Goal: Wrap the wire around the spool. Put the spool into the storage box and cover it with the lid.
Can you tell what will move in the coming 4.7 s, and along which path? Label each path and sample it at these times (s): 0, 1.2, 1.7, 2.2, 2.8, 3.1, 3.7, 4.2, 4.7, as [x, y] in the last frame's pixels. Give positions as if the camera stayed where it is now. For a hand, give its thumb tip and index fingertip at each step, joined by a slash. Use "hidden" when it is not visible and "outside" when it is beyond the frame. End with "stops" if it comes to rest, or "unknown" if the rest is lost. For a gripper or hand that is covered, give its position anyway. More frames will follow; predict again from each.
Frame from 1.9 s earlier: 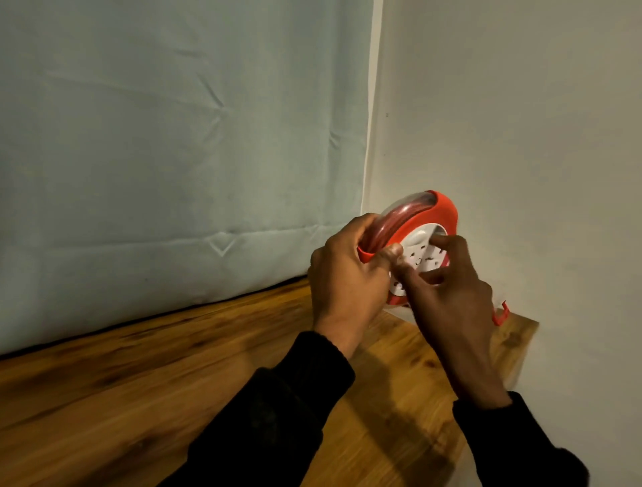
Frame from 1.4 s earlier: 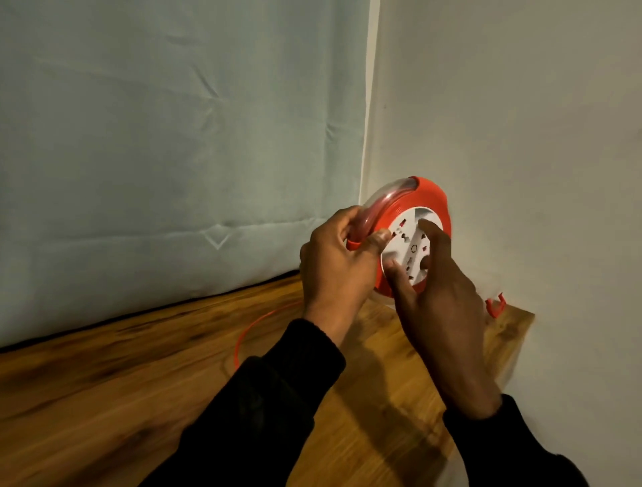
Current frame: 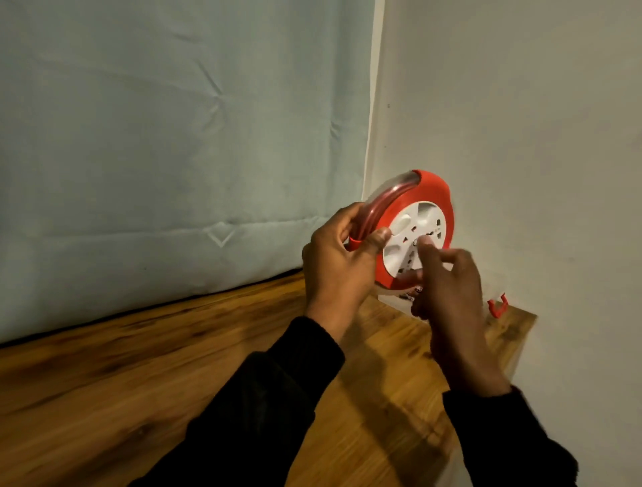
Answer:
red and white extension cord spool: [408, 234] [399, 260] [316, 276] [246, 295] [235, 302] stops
clear plastic storage box with red latches: [446, 296] [446, 296] [446, 296] [446, 296] [446, 296] [446, 296] [446, 296] [446, 296] [432, 294]
left hand: [387, 226]/[372, 202] [370, 246]/[364, 235] [286, 265]/[282, 271] [215, 281]/[220, 286] [207, 276]/[207, 293] [206, 286]/[200, 292] [300, 264]/[286, 286] [400, 258]/[384, 244] [384, 239]/[381, 254]
right hand: [429, 234]/[429, 247] [423, 269]/[441, 260] [345, 285]/[357, 281] [263, 294]/[280, 294] [255, 313]/[264, 315] [258, 317]/[266, 320] [322, 282]/[316, 294] [487, 273]/[513, 269] [487, 286]/[493, 293]

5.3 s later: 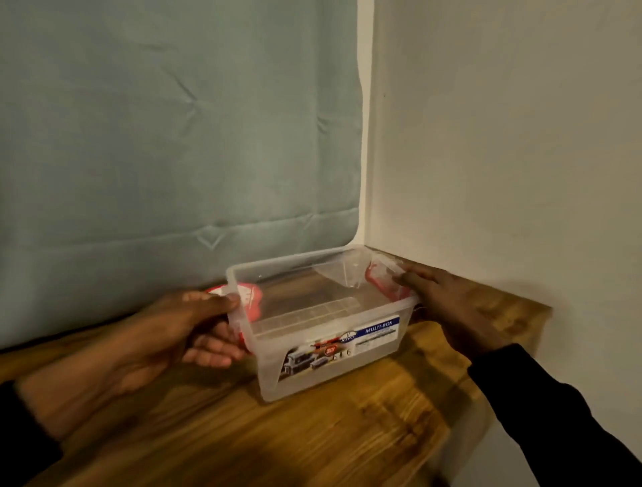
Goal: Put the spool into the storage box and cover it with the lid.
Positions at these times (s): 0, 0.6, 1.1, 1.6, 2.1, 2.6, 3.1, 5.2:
red and white extension cord spool: [237, 301] [237, 301] [237, 301] [227, 303] [230, 288] [268, 217] [309, 300] [280, 311]
clear plastic storage box with red latches: [323, 321] [307, 352] [279, 341] stops
left hand: [242, 302]/[248, 324] [227, 336]/[233, 356] [175, 277]/[182, 291] [199, 295]/[189, 299] [202, 293]/[192, 297] [241, 223]/[229, 229] [288, 305]/[268, 293] [259, 289]/[244, 273]
right hand: [397, 269]/[386, 269] [379, 293]/[375, 299] [312, 226]/[308, 234] [246, 270]/[251, 275] [240, 250]/[249, 258] [287, 183]/[292, 185] [325, 280]/[327, 262] unknown

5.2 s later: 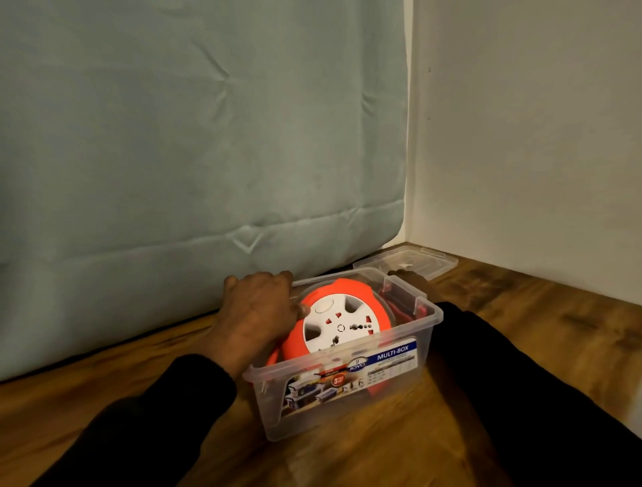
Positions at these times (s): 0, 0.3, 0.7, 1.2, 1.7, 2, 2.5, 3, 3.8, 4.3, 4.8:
clear plastic storage box with red latches: [343, 353] [343, 353] [343, 353] [343, 353] [343, 353] [343, 353] [343, 353] [343, 353] [343, 353] [343, 382] [345, 398]
clear plastic lid: [406, 263] [408, 266] [404, 159] [322, 283] [325, 347] [316, 355] [321, 348] [317, 346] [329, 349] [341, 349] [342, 376]
left hand: [308, 299]/[289, 280] [308, 301]/[289, 285] [305, 267]/[283, 260] [238, 241]/[238, 255] [252, 290]/[232, 299] [241, 299]/[228, 314] [247, 306]/[249, 333] [246, 297]/[254, 320] [251, 300]/[249, 309] [255, 304]/[239, 317] [277, 318]/[266, 312]

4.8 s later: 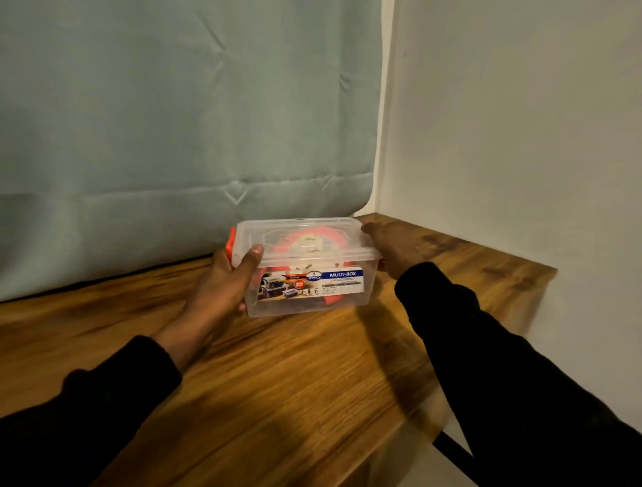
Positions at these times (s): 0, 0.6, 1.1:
red and white extension cord spool: [311, 255] [406, 216] [433, 226]
clear plastic storage box with red latches: [307, 271] [400, 224] [427, 231]
clear plastic lid: [304, 237] [401, 197] [430, 211]
left hand: [264, 242]/[254, 244] [349, 197]/[334, 193] [398, 200]/[362, 205]
right hand: [365, 227]/[359, 234] [451, 218]/[449, 223] [461, 220]/[458, 235]

